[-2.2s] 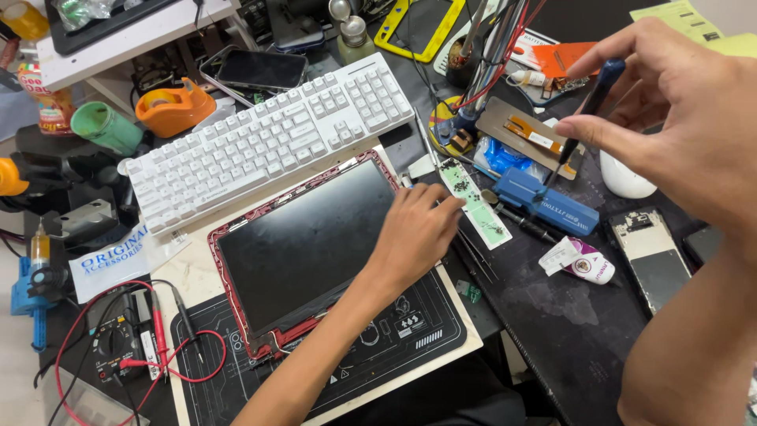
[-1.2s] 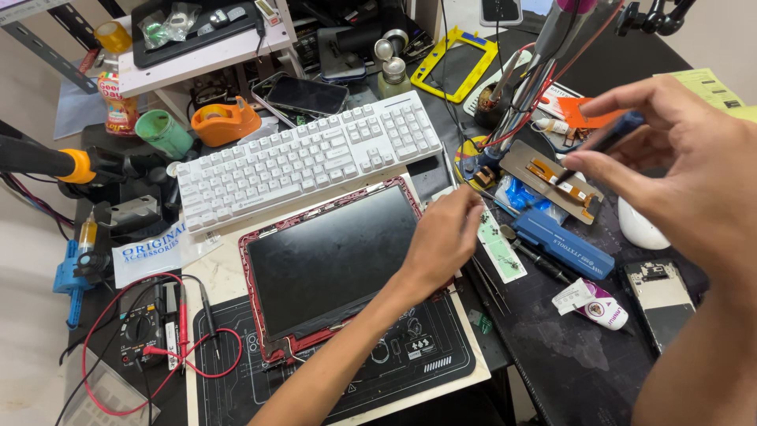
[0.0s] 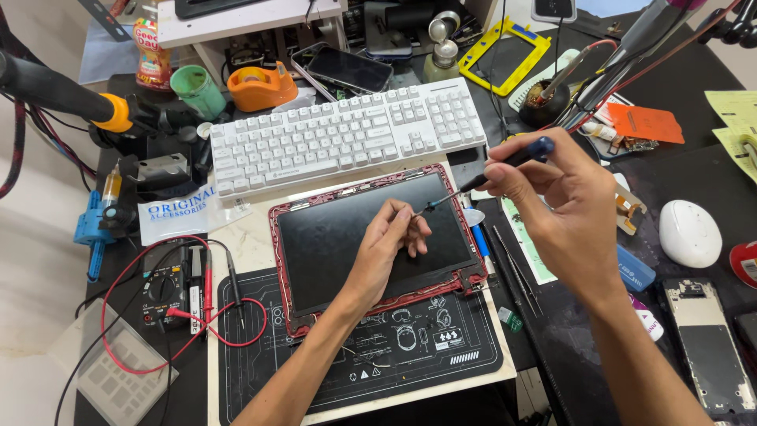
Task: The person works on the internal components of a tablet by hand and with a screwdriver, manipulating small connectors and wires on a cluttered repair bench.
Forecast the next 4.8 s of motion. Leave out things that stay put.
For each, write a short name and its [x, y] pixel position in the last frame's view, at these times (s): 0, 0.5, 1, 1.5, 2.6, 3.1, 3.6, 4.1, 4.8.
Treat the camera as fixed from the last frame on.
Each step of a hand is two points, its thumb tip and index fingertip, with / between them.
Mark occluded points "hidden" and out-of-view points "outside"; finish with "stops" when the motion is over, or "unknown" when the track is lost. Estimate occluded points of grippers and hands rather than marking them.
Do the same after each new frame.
blue and black precision screwdriver: [483, 179] [486, 180] [489, 175] [372, 287] [270, 311] [254, 312] [254, 309] [247, 312] [247, 317]
left hand: [404, 210]/[413, 222] [404, 212]/[414, 222] [404, 213]/[420, 220] [317, 265]/[305, 245] [293, 321]/[296, 257] [290, 322]/[300, 261] [297, 329]/[299, 261] [300, 325]/[303, 263] [292, 329]/[304, 265]
right hand: [492, 171]/[498, 156] [499, 172]/[504, 157] [505, 168]/[523, 141] [394, 285]/[416, 241] [293, 318]/[277, 292] [275, 324]/[270, 302] [257, 333]/[260, 297] [247, 328]/[252, 299] [272, 319]/[262, 300]

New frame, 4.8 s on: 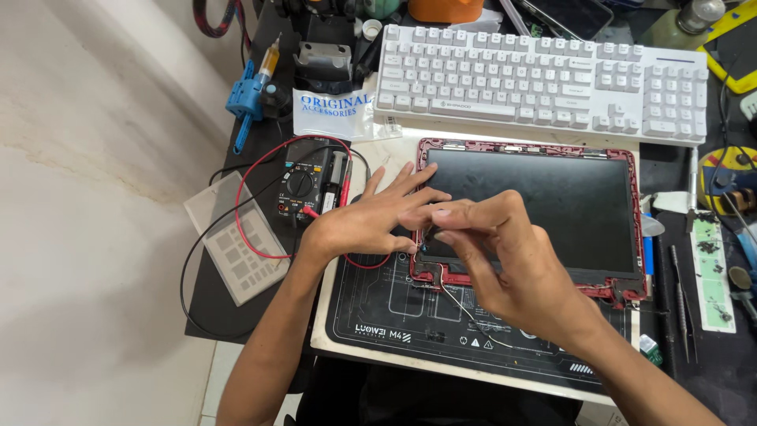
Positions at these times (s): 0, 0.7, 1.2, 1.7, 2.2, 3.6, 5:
blue and black precision screwdriver: [433, 233] [421, 220] [527, 212] outside outside outside outside
left hand: [412, 256]/[445, 197] [418, 252]/[442, 197] [413, 249]/[441, 190] [558, 254]/[585, 211] [719, 245]/[732, 245] [738, 251]/[747, 243] [587, 153]/[590, 158]
right hand: [453, 245]/[463, 223] [432, 246]/[443, 222] [519, 239]/[524, 199] outside outside outside outside

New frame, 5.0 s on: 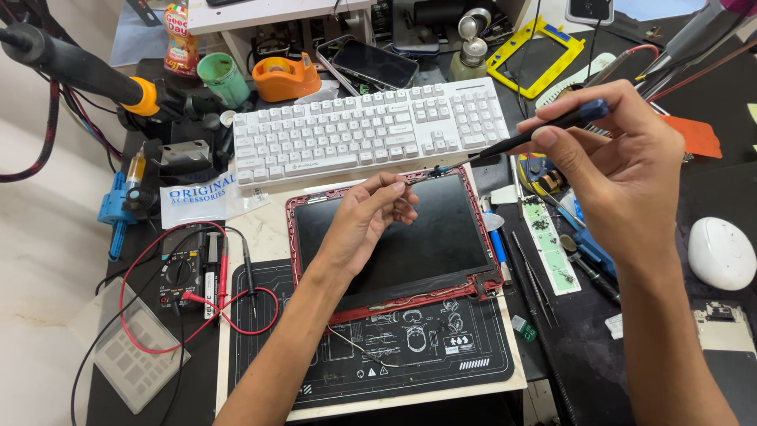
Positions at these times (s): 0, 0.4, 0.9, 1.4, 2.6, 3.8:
blue and black precision screwdriver: [509, 143] [511, 142] [514, 150] [526, 242] [522, 238] [509, 252]
left hand: [397, 186]/[405, 188] [399, 185]/[407, 188] [406, 190]/[412, 192] [442, 222]/[451, 214] [463, 243]/[467, 235] [493, 274]/[491, 265]
right hand: [540, 129]/[552, 111] [546, 131]/[558, 114] [533, 139]/[551, 125] [535, 255]/[524, 229] [528, 255]/[524, 230] [520, 260]/[509, 230]

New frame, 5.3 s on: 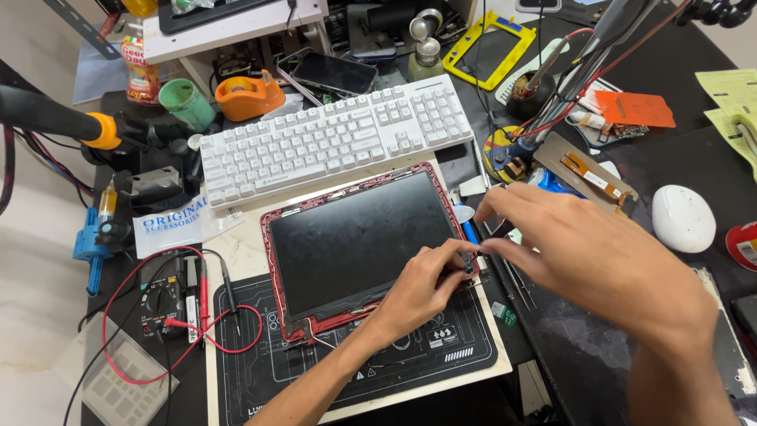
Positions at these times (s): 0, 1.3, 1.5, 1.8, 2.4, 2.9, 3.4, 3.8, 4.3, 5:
blue and black precision screwdriver: [481, 243] [665, 153] [650, 152] [661, 139] [650, 139] [644, 129] [649, 96] [649, 98] [640, 100] [644, 93]
left hand: [464, 276]/[476, 250] [515, 231]/[504, 216] [525, 216]/[516, 205] [512, 208]/[513, 205] [519, 220]/[523, 211] [529, 203]/[522, 200] [525, 168]/[525, 182] [529, 166]/[528, 181] [527, 171]/[528, 185] [515, 162]/[532, 164]
right hand: [489, 250]/[495, 217] [678, 145]/[674, 127] [667, 148]/[656, 131] [680, 131]/[672, 114] [668, 133]/[657, 118] [660, 125]/[653, 110] [678, 82]/[676, 63] [677, 85]/[681, 63] [658, 86]/[670, 61] [676, 69]/[672, 51]

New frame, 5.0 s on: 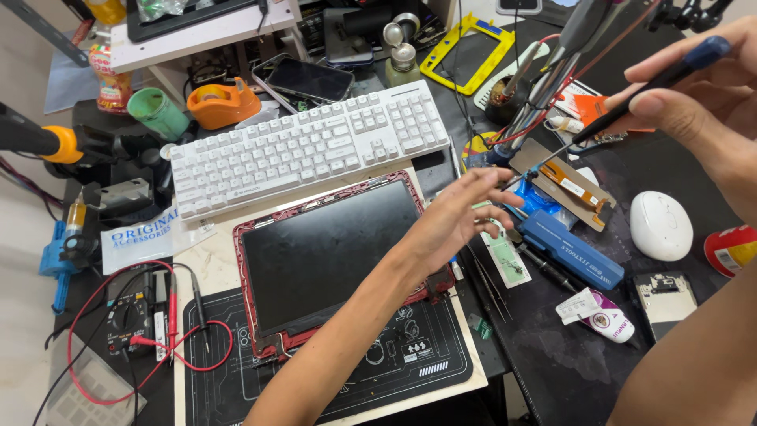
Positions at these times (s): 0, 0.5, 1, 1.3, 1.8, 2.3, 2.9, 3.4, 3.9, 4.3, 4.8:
blue and black precision screwdriver: [610, 117] [470, 160] [236, 343] [232, 336] [219, 351] [225, 357] [270, 252] [293, 232] [294, 235] [288, 240] [293, 241]
left hand: [489, 179]/[507, 180] [359, 223]/[354, 236] [273, 256]/[264, 258] [264, 247]/[260, 259] [261, 249]/[261, 262] [264, 249]/[263, 262] [282, 272]/[293, 256] [289, 267]/[288, 262] [291, 268]/[288, 264] [293, 268]/[289, 266] [297, 273]/[288, 268]
right hand: [641, 96]/[638, 76] [489, 144]/[491, 113] [260, 337]/[250, 316] [255, 333]/[240, 311] [245, 352]/[221, 329] [245, 364]/[223, 338] [284, 243]/[300, 219] [309, 227]/[333, 206] [309, 229]/[332, 209] [304, 237]/[321, 215] [303, 237]/[326, 214]

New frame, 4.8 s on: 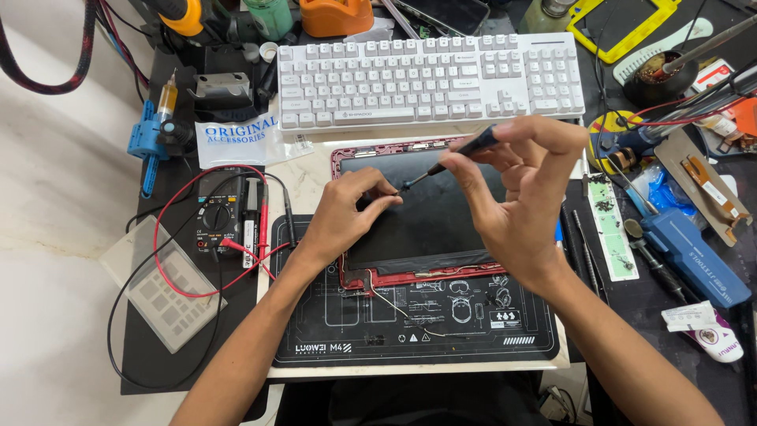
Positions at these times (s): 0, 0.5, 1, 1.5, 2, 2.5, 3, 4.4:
blue and black precision screwdriver: [450, 160] [373, 247] [354, 264] [334, 270] [332, 293] [340, 275] [340, 289] hidden
left hand: [399, 199]/[390, 193] [356, 157]/[377, 169] [365, 165]/[381, 175] [364, 165]/[380, 175] [364, 165]/[380, 175] [368, 165]/[381, 175] [369, 166]/[383, 174] [377, 167]/[387, 177]
right hand: [454, 158]/[510, 135] [389, 249]/[402, 222] [369, 272]/[368, 249] [347, 284]/[336, 259] [339, 326]/[338, 288] [340, 299]/[355, 264] [332, 309]/[344, 282] [335, 300]/[328, 267]

